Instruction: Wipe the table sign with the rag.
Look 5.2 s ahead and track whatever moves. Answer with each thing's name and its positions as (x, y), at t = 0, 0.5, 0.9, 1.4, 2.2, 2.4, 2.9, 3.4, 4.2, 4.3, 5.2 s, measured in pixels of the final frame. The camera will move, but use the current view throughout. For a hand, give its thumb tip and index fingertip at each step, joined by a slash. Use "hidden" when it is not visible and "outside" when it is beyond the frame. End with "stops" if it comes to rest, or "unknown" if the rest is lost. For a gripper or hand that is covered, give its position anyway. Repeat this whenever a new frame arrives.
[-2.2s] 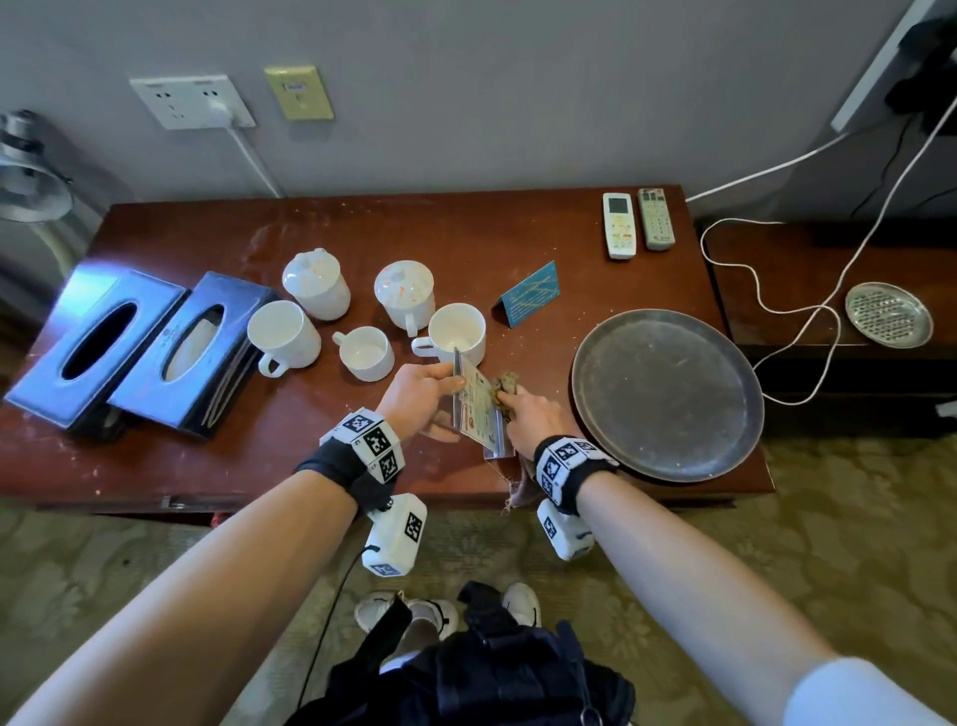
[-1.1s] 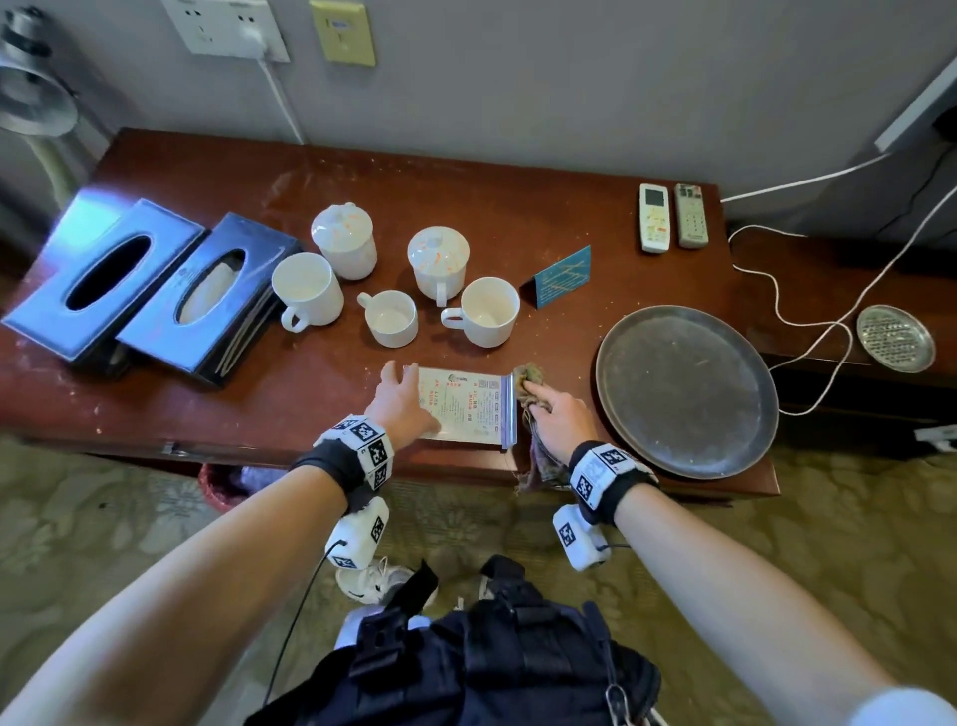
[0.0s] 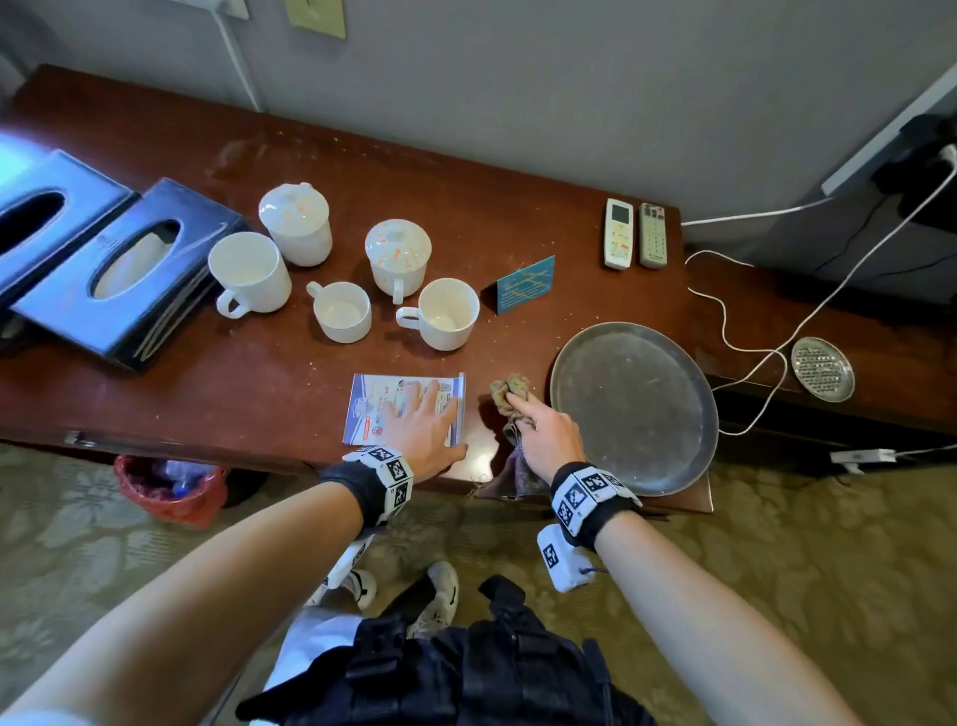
clear acrylic sign stand with printed card: (404, 409) (406, 392) (439, 375) (423, 370) (416, 370) (417, 373) (420, 374) (413, 397) (489, 343) (495, 335) (557, 245)
brown rag: (513, 424) (497, 399) (485, 365) (475, 350) (456, 360) (458, 356) (465, 354) (481, 346) (528, 416) (531, 413) (610, 325)
left hand: (464, 445)/(456, 395) (455, 390)/(461, 409) (433, 370)/(453, 366) (423, 356)/(444, 353) (426, 352)/(446, 356) (429, 356)/(449, 361) (434, 349)/(453, 355) (432, 334)/(447, 355) (442, 361)/(447, 349) (448, 344)/(448, 335) (528, 218)/(530, 215)
right hand: (522, 419)/(507, 393) (502, 395)/(489, 363) (484, 370)/(469, 337) (480, 363)/(460, 333) (468, 373)/(436, 340) (475, 373)/(437, 342) (488, 365)/(451, 332) (469, 364)/(468, 339) (543, 352)/(533, 358) (547, 351)/(544, 350) (616, 299)/(637, 289)

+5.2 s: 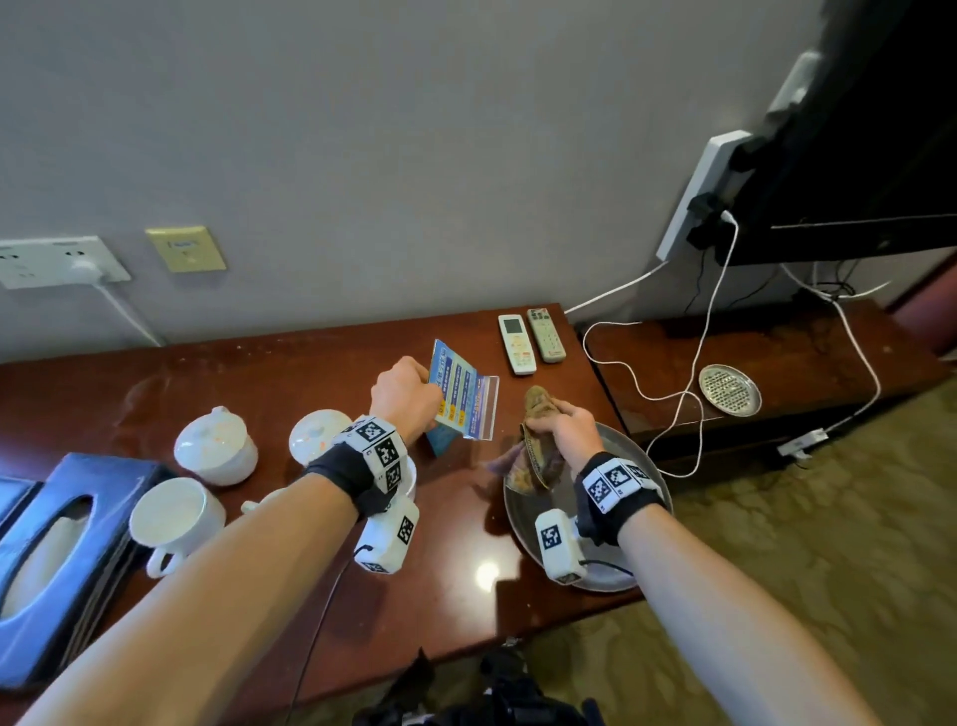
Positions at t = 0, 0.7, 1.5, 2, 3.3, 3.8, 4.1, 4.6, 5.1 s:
clear acrylic sign stand with printed card: (462, 392) (479, 324) (495, 325) stops
small blue tent sign: (441, 439) (441, 439) (441, 439) (441, 439) (481, 421) (446, 436) (400, 492) (363, 564) (364, 569)
brown rag: (534, 443) (564, 387) (568, 384) (542, 392) (521, 407) (463, 435) (428, 516) (389, 580) (410, 575)
left hand: (428, 385)/(429, 382) (476, 309)/(466, 313) (503, 304)/(492, 310) (466, 360)/(456, 353) (471, 418)/(468, 415) (445, 458)/(460, 417) (379, 517)/(408, 479) (348, 599)/(378, 544) (340, 593)/(347, 548)
right hand: (529, 422)/(544, 402) (573, 364)/(570, 351) (565, 366)/(560, 350) (543, 376)/(537, 359) (523, 405)/(514, 366) (461, 425)/(453, 392) (429, 519)/(400, 487) (394, 580)/(356, 554) (401, 592)/(403, 511)

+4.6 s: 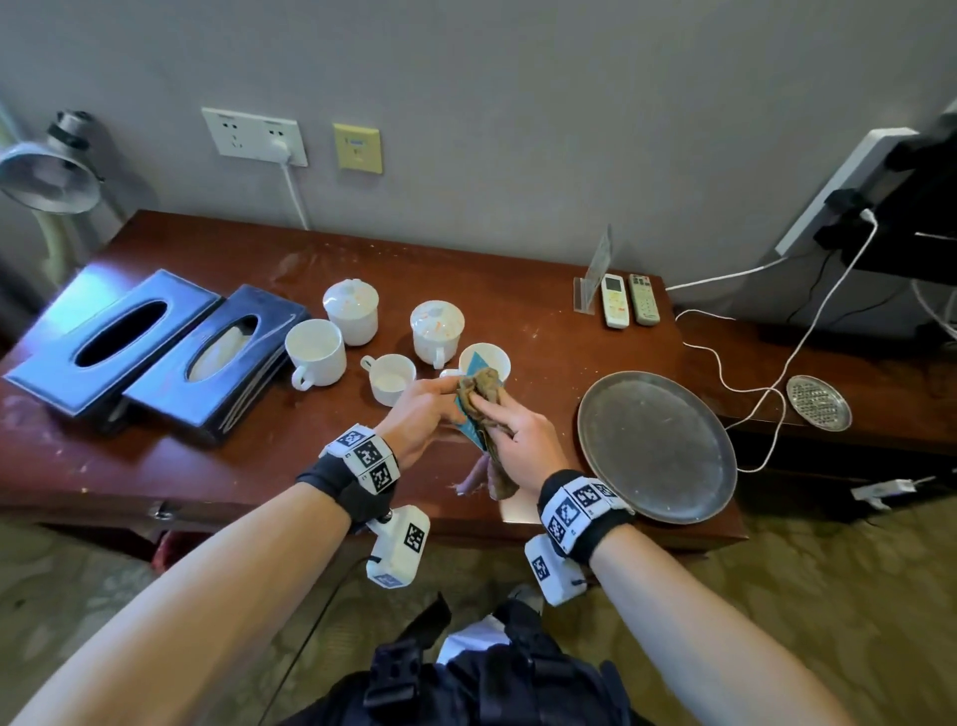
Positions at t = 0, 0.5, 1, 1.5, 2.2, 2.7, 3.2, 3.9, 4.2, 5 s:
small blue tent sign: (471, 401) (456, 415) (479, 443) (462, 447) (474, 446) (450, 451) (459, 443) (460, 446) (458, 445) (470, 446)
brown rag: (487, 422) (498, 434) (534, 463) (487, 455) (530, 478) (510, 454) (504, 458) (509, 452) (512, 454) (528, 444)
left hand: (454, 423)/(486, 390) (442, 427)/(452, 397) (454, 448)/(456, 431) (453, 458)/(455, 445) (463, 475)/(451, 441) (448, 478)/(445, 456) (446, 482)/(442, 463) (446, 485)/(441, 466) (446, 485)/(440, 467) (454, 473)/(447, 434)
right hand: (491, 424)/(467, 393) (491, 440)/(500, 387) (534, 446)/(546, 433) (478, 461)/(486, 421) (548, 458)/(531, 435) (471, 477)/(469, 449) (493, 488)/(471, 466) (499, 477)/(477, 456) (484, 476)/(466, 456) (521, 460)/(505, 440)

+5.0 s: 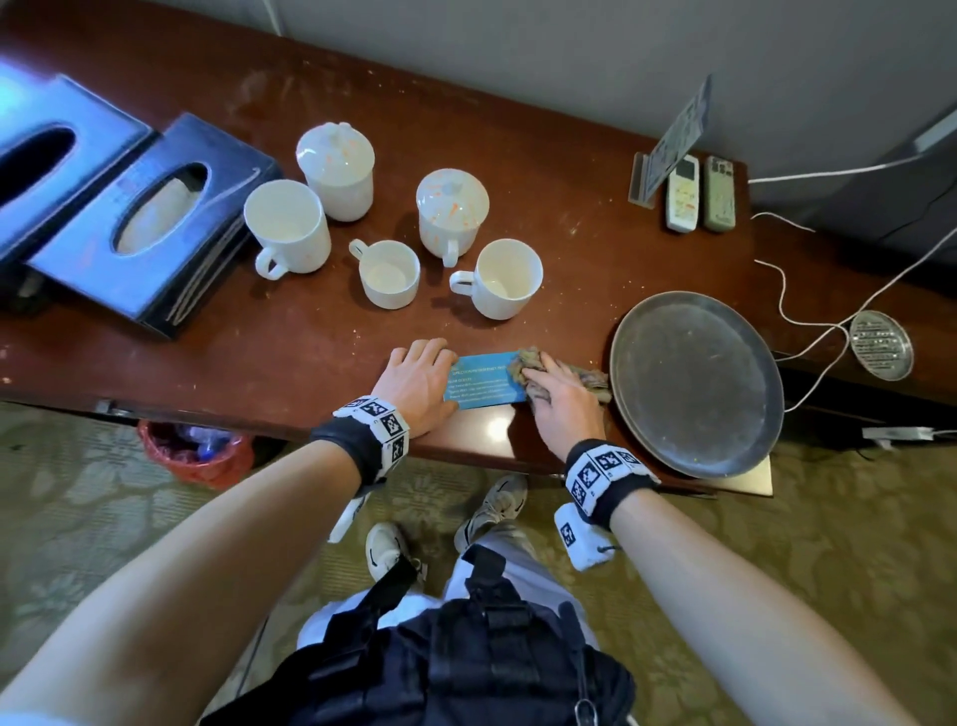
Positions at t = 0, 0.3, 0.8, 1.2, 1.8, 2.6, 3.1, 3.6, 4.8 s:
small blue tent sign: (483, 380) (490, 379) (482, 375) (465, 381) (476, 397) (454, 404) (455, 388) (464, 396) (448, 399)
brown rag: (550, 374) (555, 391) (563, 386) (523, 414) (520, 410) (517, 384) (499, 387) (534, 366) (503, 376)
left hand: (458, 398)/(453, 350) (456, 381)/(456, 350) (446, 347)/(453, 331) (487, 359)/(452, 357) (469, 367)/(475, 360) (444, 421)/(438, 385) (445, 421)/(433, 383) (445, 422)/(433, 383) (441, 422)/(416, 362)
right hand: (539, 393)/(523, 366) (553, 375)/(543, 354) (556, 366)/(543, 350) (513, 408)/(494, 394) (519, 408)/(506, 377) (486, 403)/(465, 375) (493, 428)/(463, 415) (510, 385)/(488, 362) (477, 406)/(447, 385)

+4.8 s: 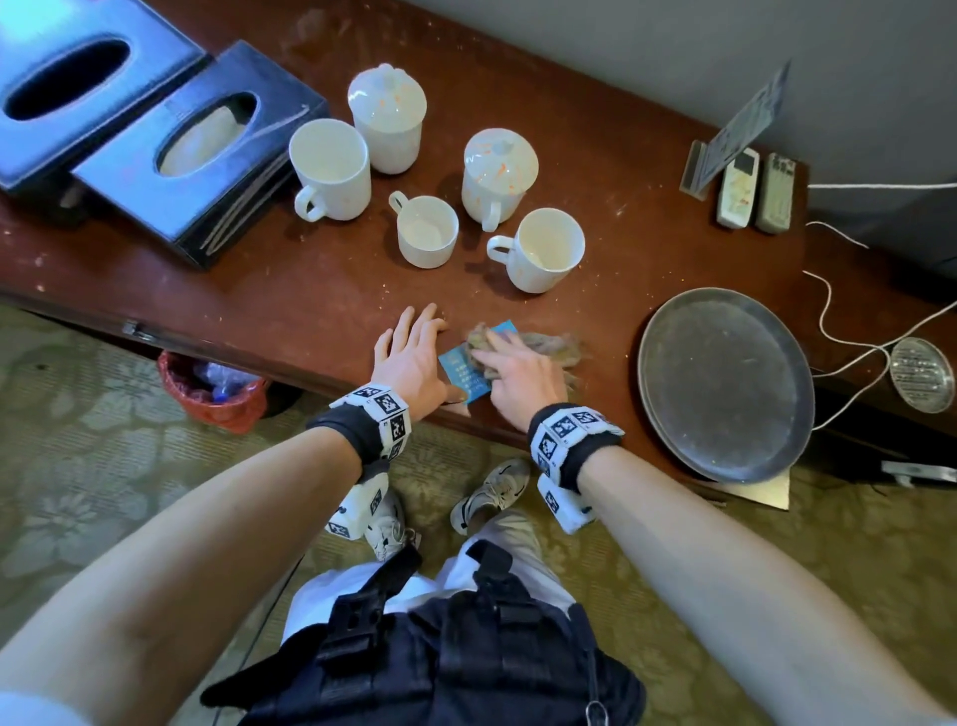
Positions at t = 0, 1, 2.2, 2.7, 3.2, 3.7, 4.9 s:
small blue tent sign: (470, 367) (503, 363) (516, 334) (506, 349) (499, 367) (579, 338) (746, 246)
brown rag: (529, 350) (559, 338) (589, 368) (578, 390) (574, 398) (656, 362) (786, 316)
left hand: (460, 389)/(442, 325) (470, 384)/(466, 331) (476, 356)/(495, 300) (461, 358)/(492, 313) (480, 350)/(489, 334) (563, 315)/(573, 302) (737, 229)/(734, 226)
right hand: (499, 377)/(471, 352) (569, 344)/(546, 310) (598, 361)/(580, 330) (584, 371)/(570, 341) (579, 374)/(565, 346) (668, 327)/(664, 292) (802, 290)/(802, 271)

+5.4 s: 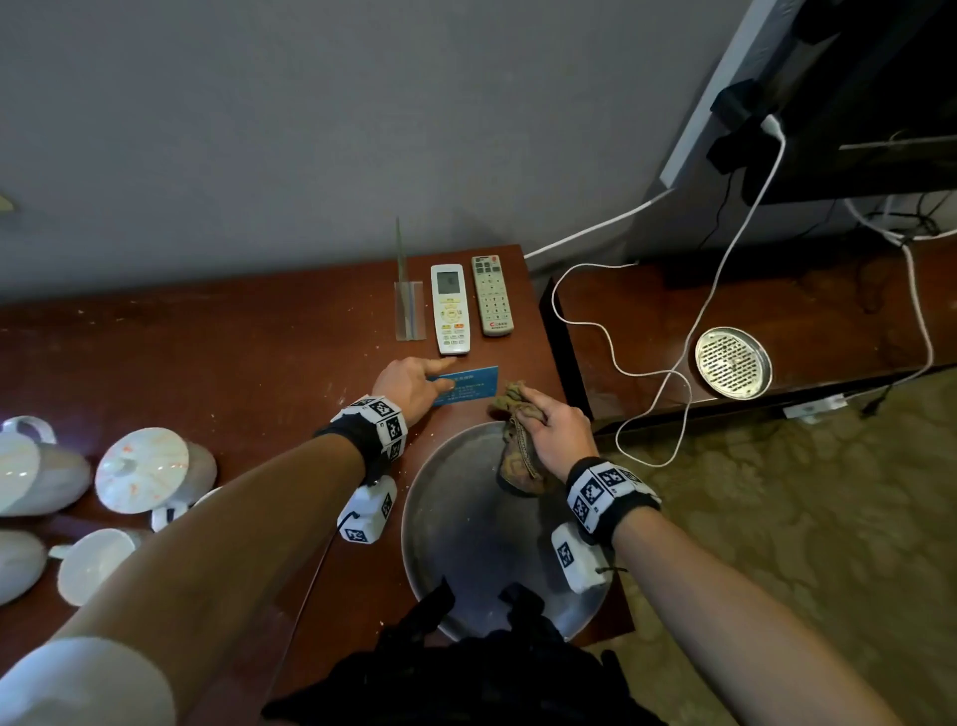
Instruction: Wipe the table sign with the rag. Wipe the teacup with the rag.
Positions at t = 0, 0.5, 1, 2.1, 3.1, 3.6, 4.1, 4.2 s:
brown rag: (519, 440) (472, 469) (315, 554) (353, 562) (240, 582) (226, 596) (221, 611) (237, 608)
white teacup: (239, 523) (239, 523) (239, 523) (239, 523) (223, 578) (203, 592) stops
left hand: (449, 379)/(452, 358) (376, 399)/(368, 375) (137, 530)/(113, 469) (204, 566)/(247, 481) (228, 604)/(209, 524) (188, 630)/(180, 547) (190, 639)/(180, 549) (194, 640)/(181, 547)
right hand: (519, 413)/(518, 388) (470, 445)/(463, 412) (296, 527)/(286, 489) (341, 531)/(334, 498) (212, 580)/(215, 520) (208, 559)/(219, 538) (200, 579)/(204, 551) (205, 565)/(210, 544)

